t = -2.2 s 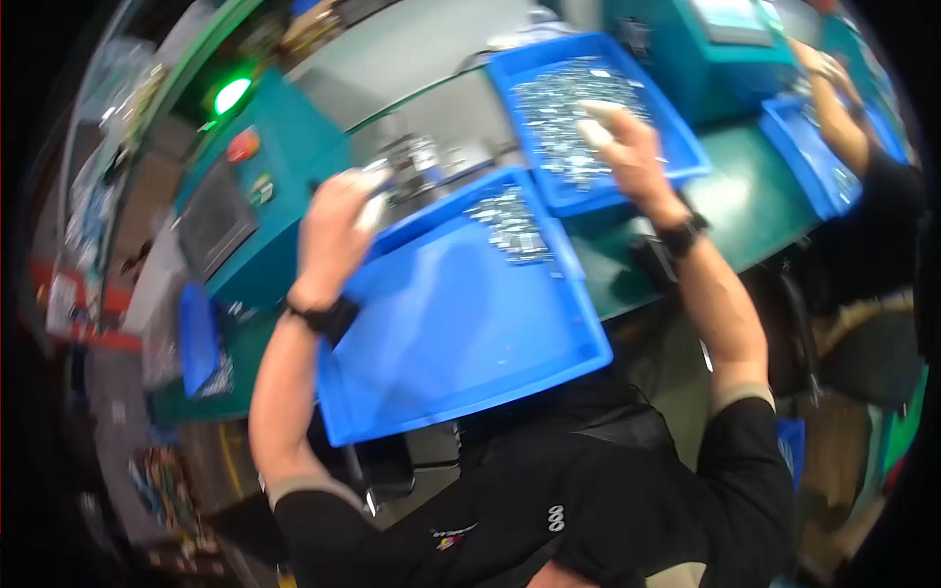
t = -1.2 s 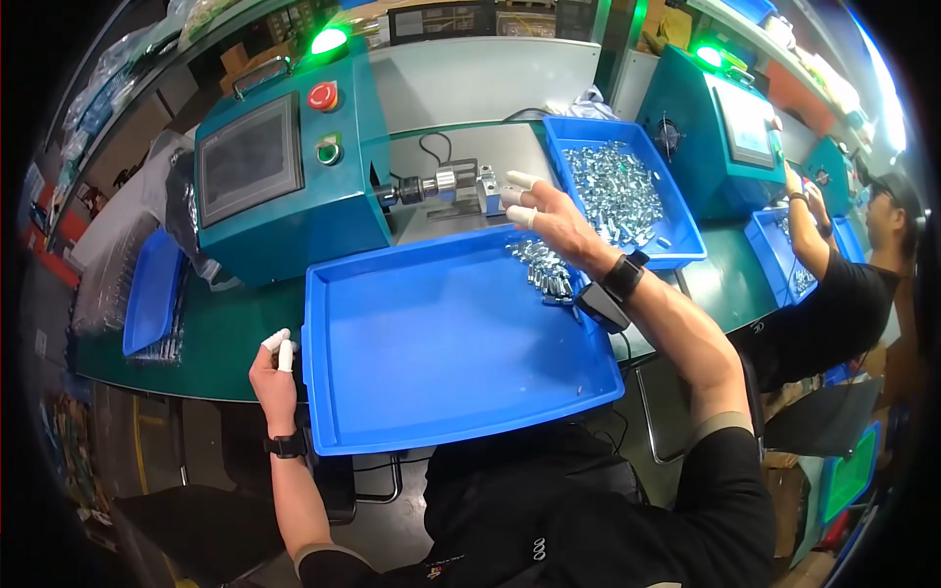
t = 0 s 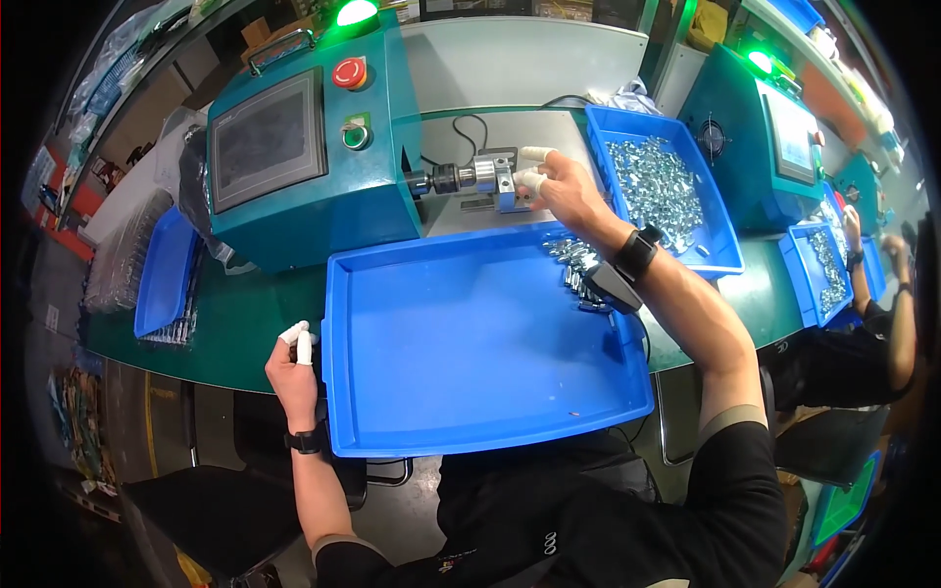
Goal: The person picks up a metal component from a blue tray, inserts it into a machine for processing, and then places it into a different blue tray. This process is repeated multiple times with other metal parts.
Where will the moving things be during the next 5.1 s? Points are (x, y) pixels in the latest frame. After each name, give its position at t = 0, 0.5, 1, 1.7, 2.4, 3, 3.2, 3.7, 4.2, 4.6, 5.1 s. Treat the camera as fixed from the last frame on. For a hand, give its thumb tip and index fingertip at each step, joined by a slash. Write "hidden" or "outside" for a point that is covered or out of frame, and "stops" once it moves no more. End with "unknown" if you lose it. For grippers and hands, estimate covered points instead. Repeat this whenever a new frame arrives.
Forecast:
sliding metal fixture block: (506, 185) (539, 187) (550, 188) stops
small silver metal part: hidden hidden hidden hidden (580, 304) (523, 160) stops
left hand: (303, 334)/(303, 321) (308, 328)/(307, 316) (296, 328)/(296, 319) (403, 286)/(407, 266) (568, 319)/(577, 305) (523, 166)/(526, 153) (519, 166)/(522, 154) (507, 169)/(512, 158) (509, 169)/(518, 159) (507, 168)/(513, 162) (496, 186)/(516, 173)
right hand: (520, 178)/(520, 155) (533, 162)/(548, 133) (560, 158)/(571, 142) (676, 196)/(683, 176) (663, 210)/(670, 184) (655, 213)/(660, 188) stops

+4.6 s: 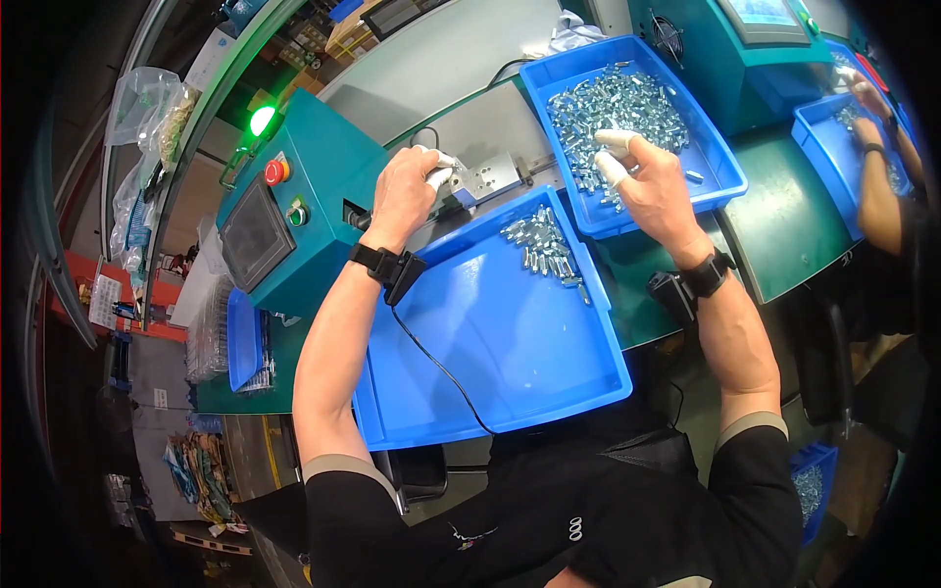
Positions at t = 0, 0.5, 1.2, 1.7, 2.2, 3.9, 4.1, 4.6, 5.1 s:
sliding metal fixture block: (476, 181) (476, 181) (439, 191) (437, 194) (449, 188) (477, 179) stops
small silver metal part: hidden hidden hidden hidden hidden (557, 303) (546, 290) (457, 165) (458, 167)
left hand: (444, 174)/(448, 165) (431, 197)/(442, 179) (388, 339)/(386, 326) (402, 338)/(401, 324) (387, 363)/(386, 350) (551, 317)/(559, 300) (535, 297)/(540, 282) (443, 169)/(448, 158) (440, 174)/(449, 163)
right hand: (601, 160)/(598, 137) (600, 155)/(596, 131) (461, 199)/(462, 165) (466, 194)/(465, 165) (452, 165)/(457, 144) (628, 118)/(642, 82) (624, 122)/(633, 86) (612, 130)/(612, 100) (616, 129)/(614, 100)

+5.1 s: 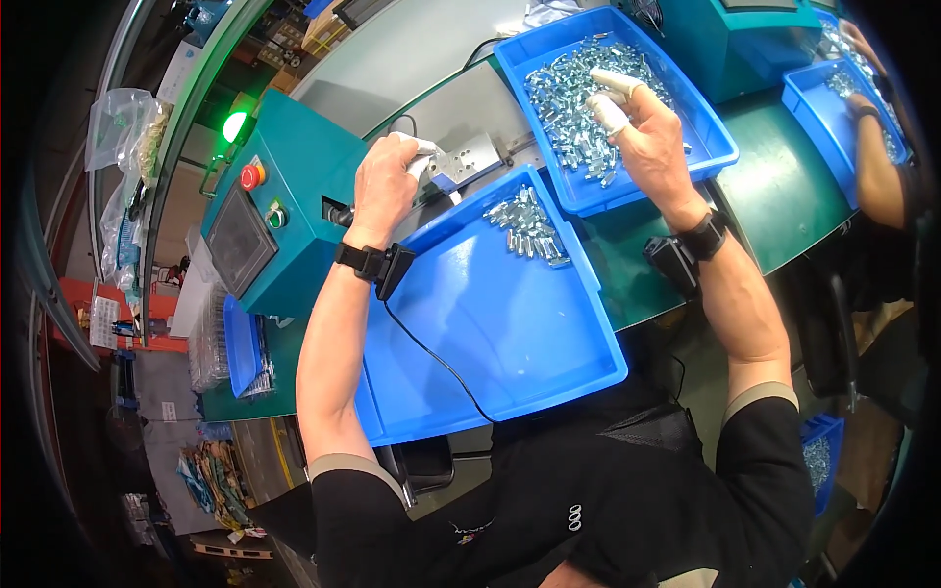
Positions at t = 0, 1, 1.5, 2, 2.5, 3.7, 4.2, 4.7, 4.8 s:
sliding metal fixture block: (459, 165) (424, 178) (401, 193) (402, 195) (425, 177) (425, 177) (425, 177) (433, 179) (423, 179)
small silver metal part: hidden hidden hidden hidden (511, 246) (439, 189) (440, 151) hidden hidden
left hand: (418, 163)/(427, 151) (431, 336)/(431, 320) (433, 336)/(433, 320) (468, 313)/(472, 293) (506, 261)/(503, 248) (433, 203)/(432, 189) (422, 161)/(429, 150) (420, 237)/(425, 215) (424, 273)/(428, 253)
right hand: (596, 104)/(592, 74) (459, 189)/(447, 145) (450, 195)/(430, 161) (533, 139)/(524, 96) (549, 156)/(540, 118) (559, 105)/(568, 58) (581, 133)/(590, 85) (498, 176)/(489, 134) (475, 175)/(464, 134)

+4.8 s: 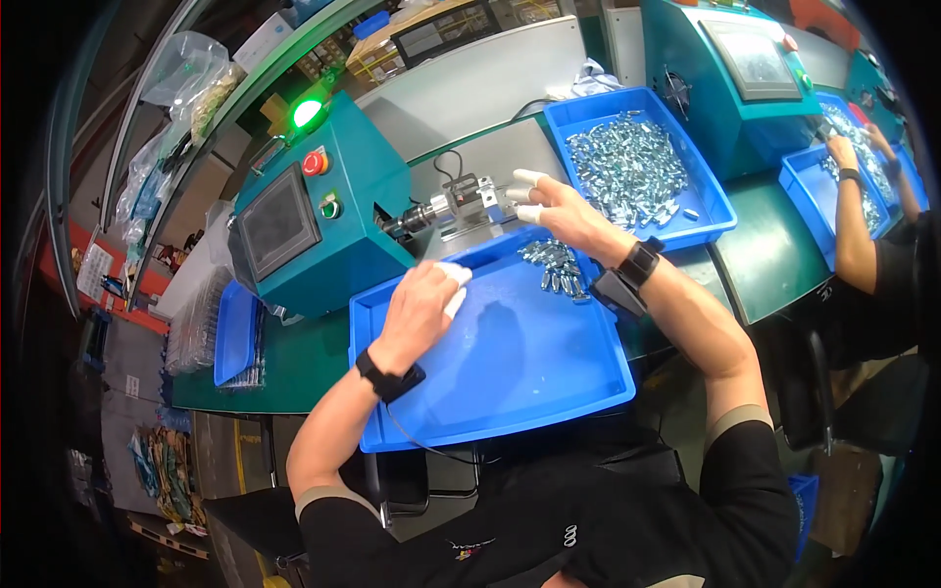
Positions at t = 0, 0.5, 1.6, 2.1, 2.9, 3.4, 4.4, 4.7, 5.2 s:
sliding metal fixture block: (491, 201) (454, 212) (493, 200) stops
small silver metal part: hidden hidden hidden hidden (505, 225) (484, 189) (484, 186) (481, 188) hidden
left hand: (456, 291)/(465, 274) (414, 342)/(415, 326) (402, 367)/(404, 353) (479, 338)/(483, 322) (498, 239)/(504, 229) (469, 194)/(478, 187) (472, 188)/(483, 184) (465, 195)/(479, 185) (453, 328)/(459, 309)
right hand: (520, 213)/(513, 177) (488, 222)/(478, 187) (488, 181)/(501, 159) (511, 179)/(517, 151) (612, 186)/(619, 154) (608, 195)/(611, 165) (611, 190)/(612, 169) (609, 189)/(609, 170) (516, 214)/(511, 178)

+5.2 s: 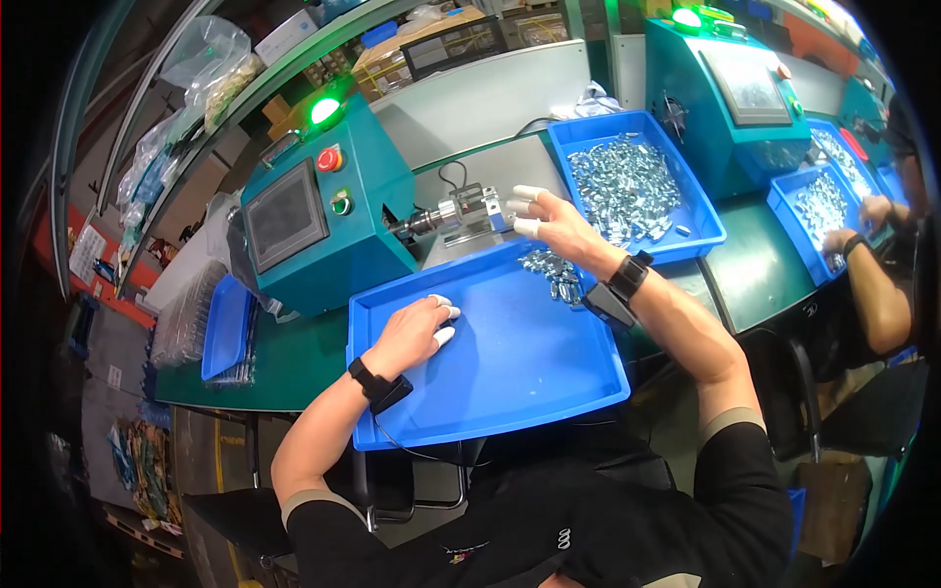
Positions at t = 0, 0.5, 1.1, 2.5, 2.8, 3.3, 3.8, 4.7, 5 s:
sliding metal fixture block: (496, 210) (467, 218) (476, 214) (503, 211) stops
small silver metal part: hidden hidden hidden hidden (553, 291) (528, 303) (486, 196) stops
left hand: (450, 332)/(456, 314) (446, 341)/(451, 320) (450, 343)/(454, 321) (476, 319)/(477, 302) (545, 300)/(544, 290) (520, 312)/(526, 298) (473, 204)/(479, 195) stops
right hand: (518, 223)/(514, 190) (484, 226)/(478, 198) (487, 197)/(491, 180) (630, 163)/(645, 131) (613, 194)/(626, 160) (613, 205)/(622, 171) (610, 209)/(617, 178) stops

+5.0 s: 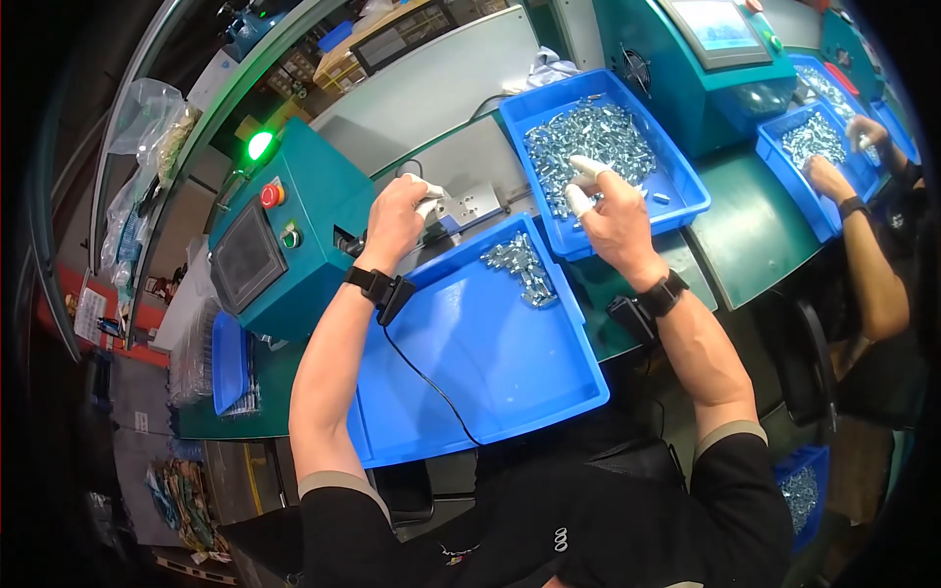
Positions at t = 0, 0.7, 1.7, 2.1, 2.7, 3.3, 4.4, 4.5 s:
sliding metal fixture block: (462, 207) (462, 209) (435, 211) (450, 220) (463, 207) stops
left hand: (428, 202)/(436, 194) (431, 348)/(432, 331) (444, 345)/(444, 327) (457, 351)/(452, 333) (442, 348)/(440, 328) (442, 348)/(443, 326) (484, 290)/(481, 278) (479, 278)/(476, 266)
right hand: (574, 190)/(576, 158) (519, 201)/(514, 178) (455, 211)/(456, 188) (487, 200)/(486, 185) (457, 181)/(464, 152) (582, 155)/(590, 123) (591, 184)/(591, 149) (592, 184)/(592, 149)

